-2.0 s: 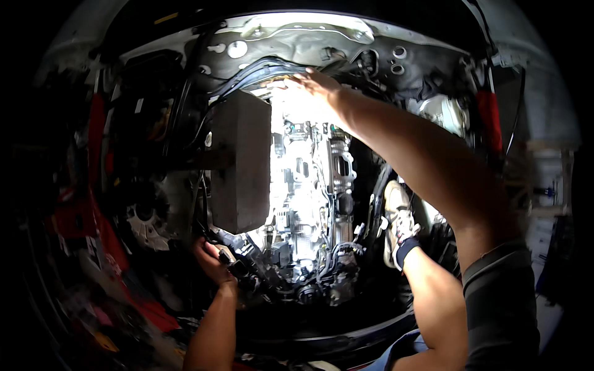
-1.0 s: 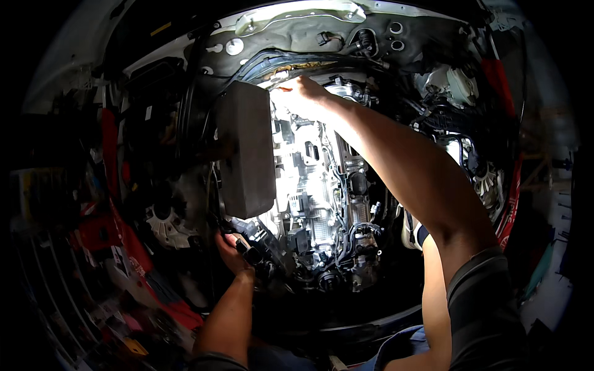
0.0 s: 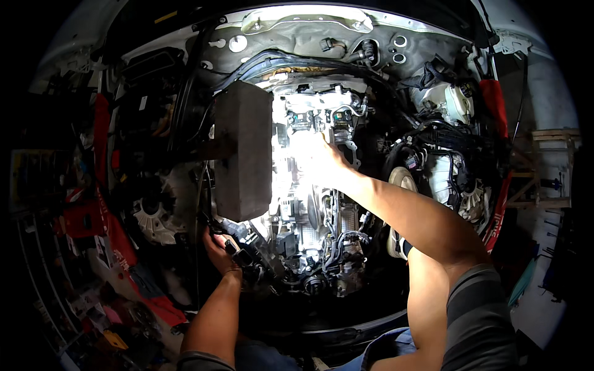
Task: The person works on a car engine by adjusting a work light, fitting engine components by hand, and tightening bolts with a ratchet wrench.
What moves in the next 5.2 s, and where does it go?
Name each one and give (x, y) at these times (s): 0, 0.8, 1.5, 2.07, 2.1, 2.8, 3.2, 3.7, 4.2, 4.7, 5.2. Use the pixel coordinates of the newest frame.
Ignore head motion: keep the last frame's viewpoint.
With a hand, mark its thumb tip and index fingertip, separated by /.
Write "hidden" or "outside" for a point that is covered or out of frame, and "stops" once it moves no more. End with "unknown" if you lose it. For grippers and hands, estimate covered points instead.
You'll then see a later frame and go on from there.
right hand: (309, 140)/(302, 139) (268, 108)/(268, 101) (284, 115)/(279, 101) (278, 110)/(275, 96) (275, 109)/(274, 96) (270, 109)/(268, 96) (288, 115)/(279, 104) (282, 109)/(288, 101) (271, 98)/(275, 98) (276, 109)/(277, 103) (270, 101)/(268, 94)

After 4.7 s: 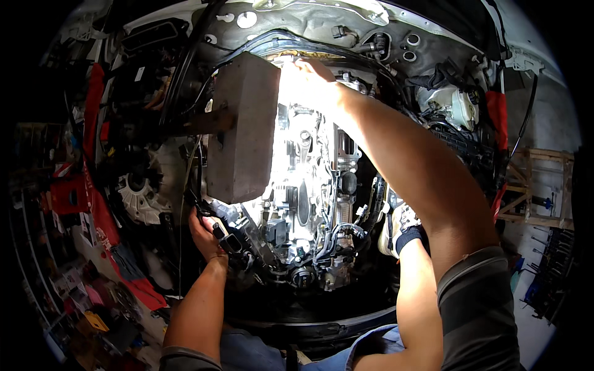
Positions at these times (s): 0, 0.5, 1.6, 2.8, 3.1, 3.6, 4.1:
left hand: (205, 215)/(196, 207) (207, 213)/(198, 205) (204, 215)/(196, 208) outside outside unknown
right hand: (282, 88)/(283, 82) (277, 79)/(274, 72) (279, 65)/(277, 70) (309, 86)/(319, 82) (322, 78)/(326, 81) (316, 74)/(328, 71) (316, 78)/(321, 68)

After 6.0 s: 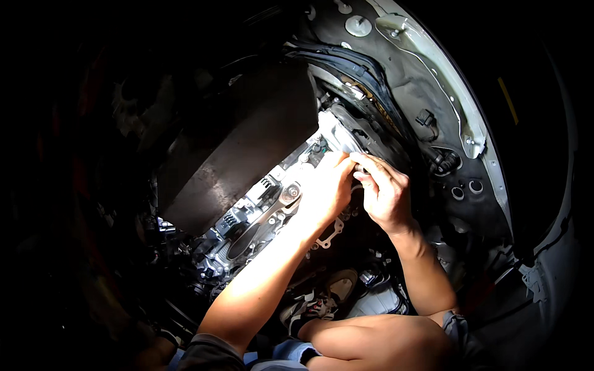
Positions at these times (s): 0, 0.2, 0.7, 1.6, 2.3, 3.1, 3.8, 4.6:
LED work light with metal shade: (239, 148) (239, 148) (239, 148) (239, 148) (239, 148) (239, 148) (225, 155) (218, 87)
metal socket extension: (357, 167) (366, 168) (359, 161) (317, 164) (318, 153) (323, 148) hidden hidden
left hand: (348, 173)/(354, 162) (349, 174)/(352, 162) (351, 169)/(354, 159) (318, 172)/(313, 151) (322, 160)/(320, 151) (319, 153)/(320, 146) (327, 158)/(326, 149) (334, 159)/(339, 144)
right hand: (357, 170)/(358, 152) (349, 165)/(363, 149) (359, 164)/(356, 143) (328, 158)/(318, 149) (316, 159)/(311, 150) (313, 151)/(319, 142) (209, 87)/(256, 66) (172, 51)/(225, 7)

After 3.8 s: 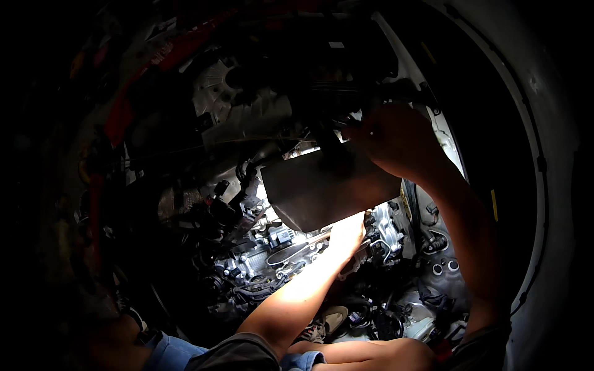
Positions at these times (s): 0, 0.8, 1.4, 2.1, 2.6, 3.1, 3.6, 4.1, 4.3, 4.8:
LED work light with metal shade: (329, 184) (371, 146) (363, 102) (334, 94) stops
left hand: (364, 215)/(365, 208) (368, 217)/(375, 208) (366, 218)/(374, 207) (361, 215)/(371, 203) (364, 213)/(369, 198) (362, 209)/(368, 201) (355, 210)/(360, 205) stops
right hand: (353, 138)/(377, 140) (351, 101)/(386, 96) (351, 67)/(380, 65) (438, 48)/(439, 35) (374, 210)/(374, 202) (368, 208)/(373, 202) (364, 215)/(372, 212) (359, 208)/(371, 213) (359, 216)/(372, 210) (365, 215)/(375, 217)

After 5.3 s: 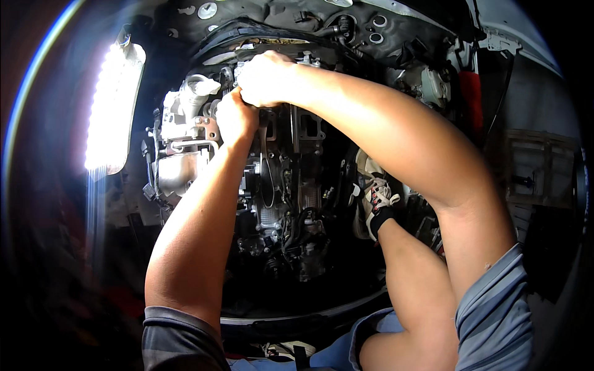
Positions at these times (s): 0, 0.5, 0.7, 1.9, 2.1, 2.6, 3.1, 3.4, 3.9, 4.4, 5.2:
left hand: (256, 97)/(252, 90) (250, 98)/(244, 96) (252, 102)/(245, 102) (251, 100)/(244, 102) (255, 98)/(246, 97) (254, 99)/(244, 102) (254, 99)/(247, 103) (253, 99)/(249, 98) (256, 100)/(249, 100) (255, 94)/(251, 92) (253, 97)/(246, 93)
right hand: (256, 97)/(265, 90) (246, 98)/(254, 97) (245, 96)/(252, 93) (245, 100)/(250, 94) (242, 92)/(251, 90) (246, 88)/(252, 87) (249, 98)/(252, 94) (251, 97)/(253, 92) (250, 95)/(255, 89) (258, 92)/(258, 86) (244, 96)/(247, 86)

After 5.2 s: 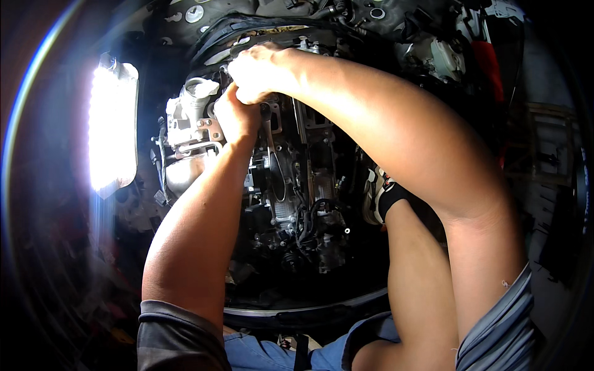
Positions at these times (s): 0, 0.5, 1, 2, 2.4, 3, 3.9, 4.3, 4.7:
ratchet wrench: (274, 156) (274, 156) (274, 156) (277, 144) (316, 88) (291, 66) (286, 51) (295, 64) (293, 64)
metal socket extension: hidden hidden hidden (245, 79) (254, 80) (254, 83) (252, 80) (257, 79) (262, 79)
left hand: (253, 91)/(246, 87) (254, 88)/(246, 84) (249, 87)/(242, 84) (256, 85)/(252, 87) (263, 84)/(255, 85) (259, 83)/(255, 84) (256, 83)/(254, 83) (260, 82)/(258, 81) (258, 86)/(261, 82)
right hand: (242, 92)/(246, 81) (250, 87)/(258, 78) (246, 89)/(248, 84) (273, 114)/(283, 125) (295, 36)/(293, 58) (244, 72)/(272, 80) (243, 73)/(256, 74) (248, 72)/(263, 79) (261, 79)/(254, 60)

